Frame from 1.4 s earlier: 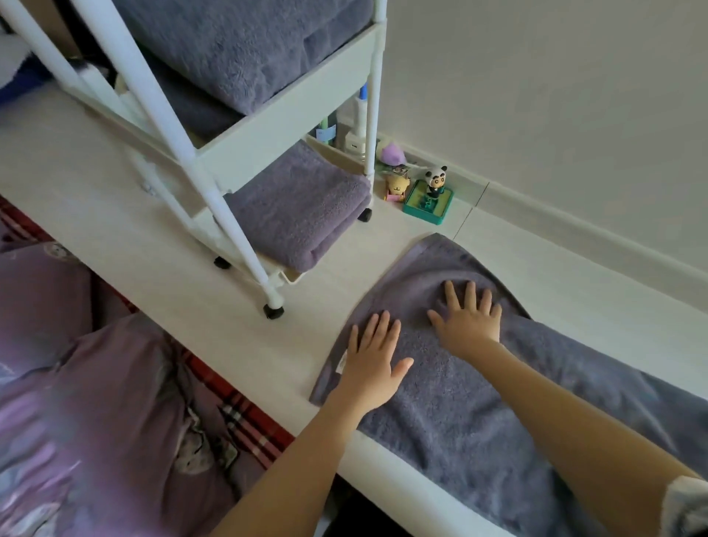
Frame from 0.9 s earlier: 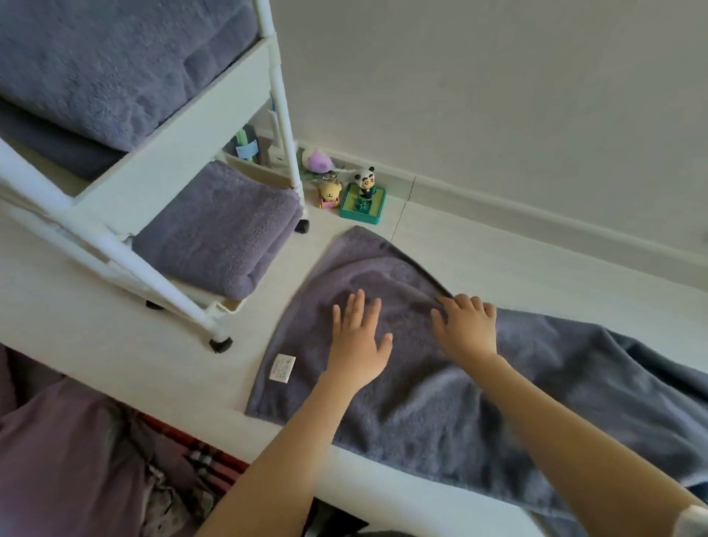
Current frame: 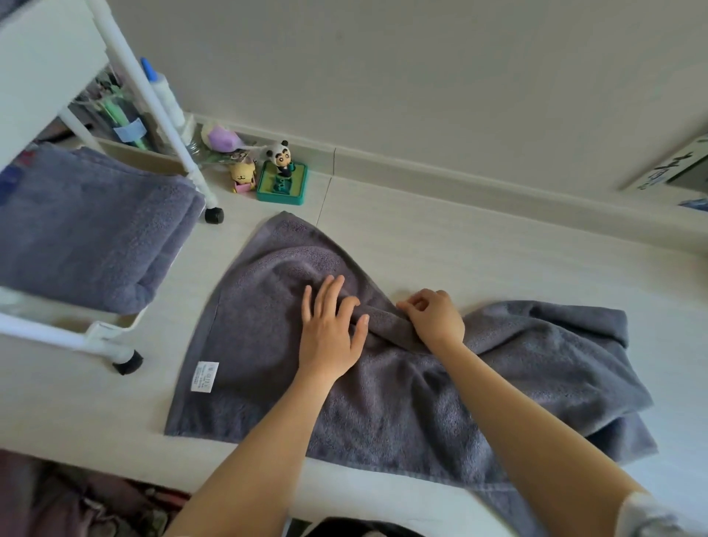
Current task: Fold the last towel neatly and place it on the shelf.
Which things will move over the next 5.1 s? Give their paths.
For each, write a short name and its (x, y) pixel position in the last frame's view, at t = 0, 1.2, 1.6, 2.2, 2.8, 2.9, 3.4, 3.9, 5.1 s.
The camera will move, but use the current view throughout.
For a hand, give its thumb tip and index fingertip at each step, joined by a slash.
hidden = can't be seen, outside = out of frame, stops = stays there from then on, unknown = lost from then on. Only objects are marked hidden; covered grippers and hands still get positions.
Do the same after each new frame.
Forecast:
gray-purple towel: (409, 376) (414, 372) (417, 358) (418, 361) (420, 354) (420, 357) (420, 373) (432, 379) (389, 377)
left hand: (362, 313)/(354, 304) (360, 315)/(351, 284) (360, 314)/(349, 282) (364, 312)/(342, 296) (372, 346)/(360, 306) (365, 352)/(355, 314) (437, 385)/(423, 331) (565, 400)/(549, 364) (517, 406)/(513, 350)
right hand: (399, 300)/(406, 305) (399, 286)/(410, 288) (429, 210)/(435, 209) (407, 294)/(417, 265) (402, 363)/(411, 330) (420, 372)/(430, 342) (573, 406)/(590, 387) (650, 396)/(628, 407) (544, 434)/(544, 434)

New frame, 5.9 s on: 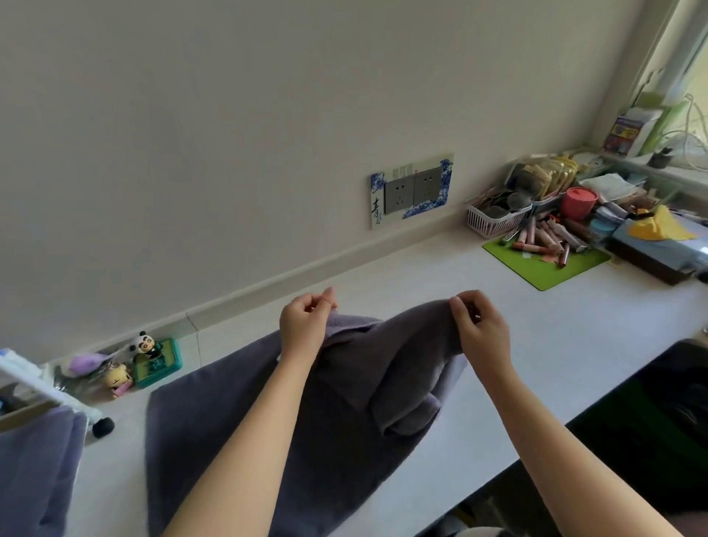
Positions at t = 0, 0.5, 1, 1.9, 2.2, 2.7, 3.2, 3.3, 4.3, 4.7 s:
gray-purple towel: (315, 410) (307, 425) (312, 419) (371, 395) (443, 326) (607, 257) (657, 246) (652, 248) (421, 363) (412, 375)
left hand: (329, 289)/(334, 307) (371, 368)/(362, 367) (425, 376)/(418, 365) (397, 263)/(402, 281) (469, 195)/(473, 210) (617, 126)/(606, 133) (657, 126)/(645, 136) (654, 133)/(645, 143) (301, 236)/(320, 237) (288, 386)/(316, 405)
right hand: (452, 302)/(450, 307) (427, 373)/(432, 361) (440, 362)/(442, 369) (490, 321)/(482, 329) (592, 270)/(581, 270) outside outside outside unknown

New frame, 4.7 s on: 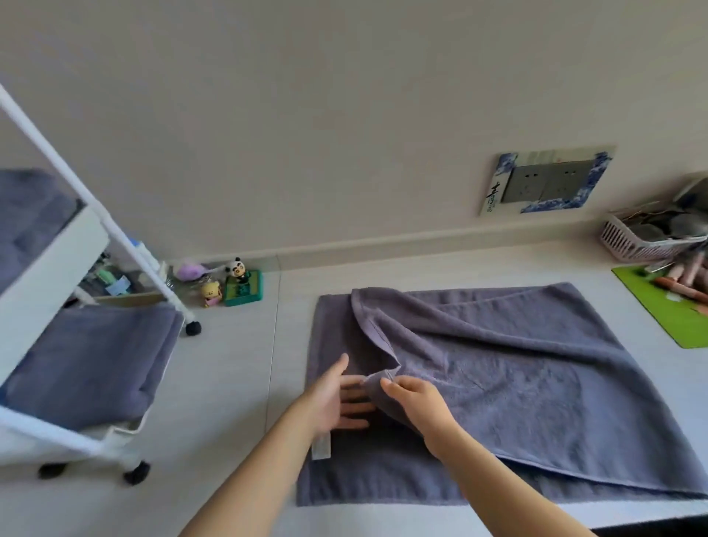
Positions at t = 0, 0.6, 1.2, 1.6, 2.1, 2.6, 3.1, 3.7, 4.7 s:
gray-purple towel: (487, 393) (480, 388) (466, 397) (462, 391) (461, 391) (459, 390) (458, 389) (460, 390) (461, 396)
left hand: (351, 354)/(372, 381) (369, 399)/(371, 402) (312, 373)/(315, 396) (300, 445)/(298, 469) (300, 455)/(293, 459) (300, 464)/(293, 459) (359, 467)/(351, 427) (374, 454)/(368, 412) (325, 297)/(323, 306)
right hand: (382, 378)/(383, 398) (458, 420)/(443, 428) (520, 416)/(507, 396) (485, 452)/(479, 444) (497, 480)/(485, 463) (503, 505)/(487, 484) (478, 482)/(491, 461) (442, 445)/(452, 418) (426, 385)/(444, 366)

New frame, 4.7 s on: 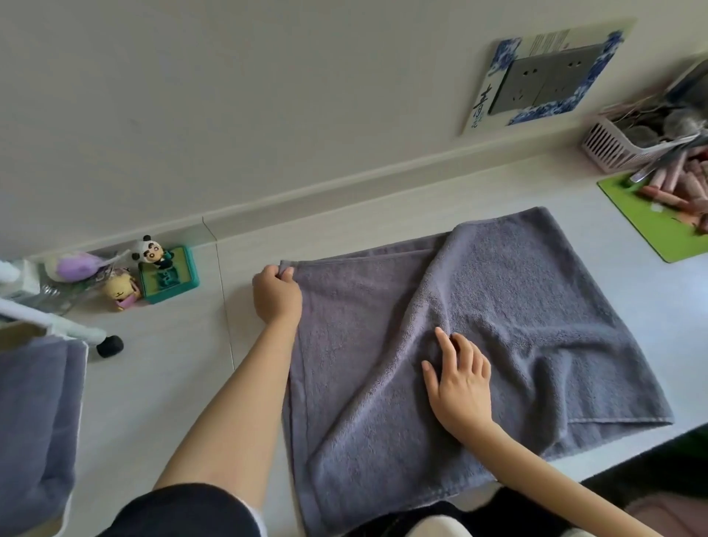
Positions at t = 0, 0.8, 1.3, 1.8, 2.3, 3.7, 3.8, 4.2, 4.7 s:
gray-purple towel: (465, 360) (447, 356) (443, 352) (446, 347) (446, 347) (453, 349) (452, 347) (451, 355) (457, 350)
left hand: (285, 270)/(285, 281) (360, 310)/(346, 281) (369, 310)/(349, 275) (386, 290)/(372, 261) (430, 321)/(416, 290) (500, 359)/(481, 319) (503, 360)/(484, 318) (530, 389)/(515, 344) (521, 345)/(501, 312)
right hand: (428, 360)/(443, 332) (397, 353)/(399, 322) (402, 294)/(399, 270) (403, 278)/(395, 258) (457, 312)/(452, 288) (622, 399)/(626, 398) (637, 402)/(646, 401) (582, 397)/(566, 368) (553, 344)/(541, 320)

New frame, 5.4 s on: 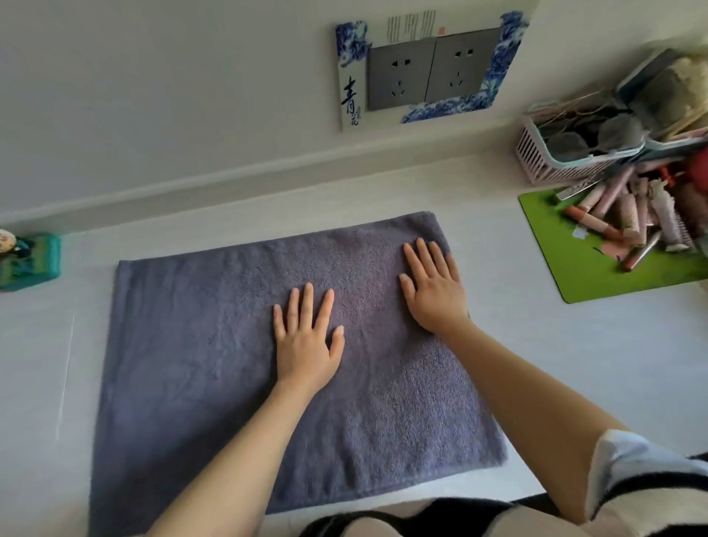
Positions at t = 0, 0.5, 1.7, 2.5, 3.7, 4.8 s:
gray-purple towel: (293, 365) (297, 366) (302, 347) (286, 362) (327, 355) (331, 341)
left hand: (337, 328)/(326, 294) (338, 324)/(327, 291) (220, 469)/(226, 451) (215, 519)/(227, 472) (261, 340)/(251, 337) (274, 381)/(274, 342)
right hand: (403, 272)/(410, 245) (387, 251)/(397, 222) (270, 474)/(277, 454) (266, 485)/(274, 477) (357, 364)/(378, 360) (377, 385)/(398, 354)

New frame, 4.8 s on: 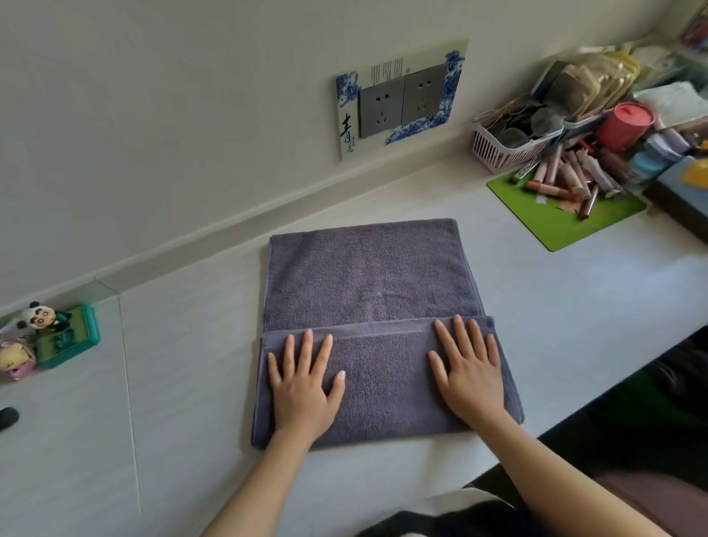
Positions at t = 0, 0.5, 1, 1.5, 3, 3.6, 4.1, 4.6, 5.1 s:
gray-purple towel: (378, 330) (379, 336) (385, 328) (380, 322) (381, 390) stops
left hand: (339, 377)/(326, 347) (319, 320)/(319, 311) (318, 232)/(311, 228) (315, 228)/(304, 234) (316, 464)/(316, 462) (281, 464)/(285, 437) (293, 466)/(283, 441) (353, 380)/(346, 349) (323, 368)/(301, 349)
right hand: (432, 353)/(438, 326) (442, 301)/(443, 292) (426, 218)/(428, 211) (430, 216)/(435, 217) (482, 432)/(493, 445) (470, 425)/(481, 411) (470, 425)/(480, 405) (387, 391)/(379, 364) (429, 343)/(443, 314)

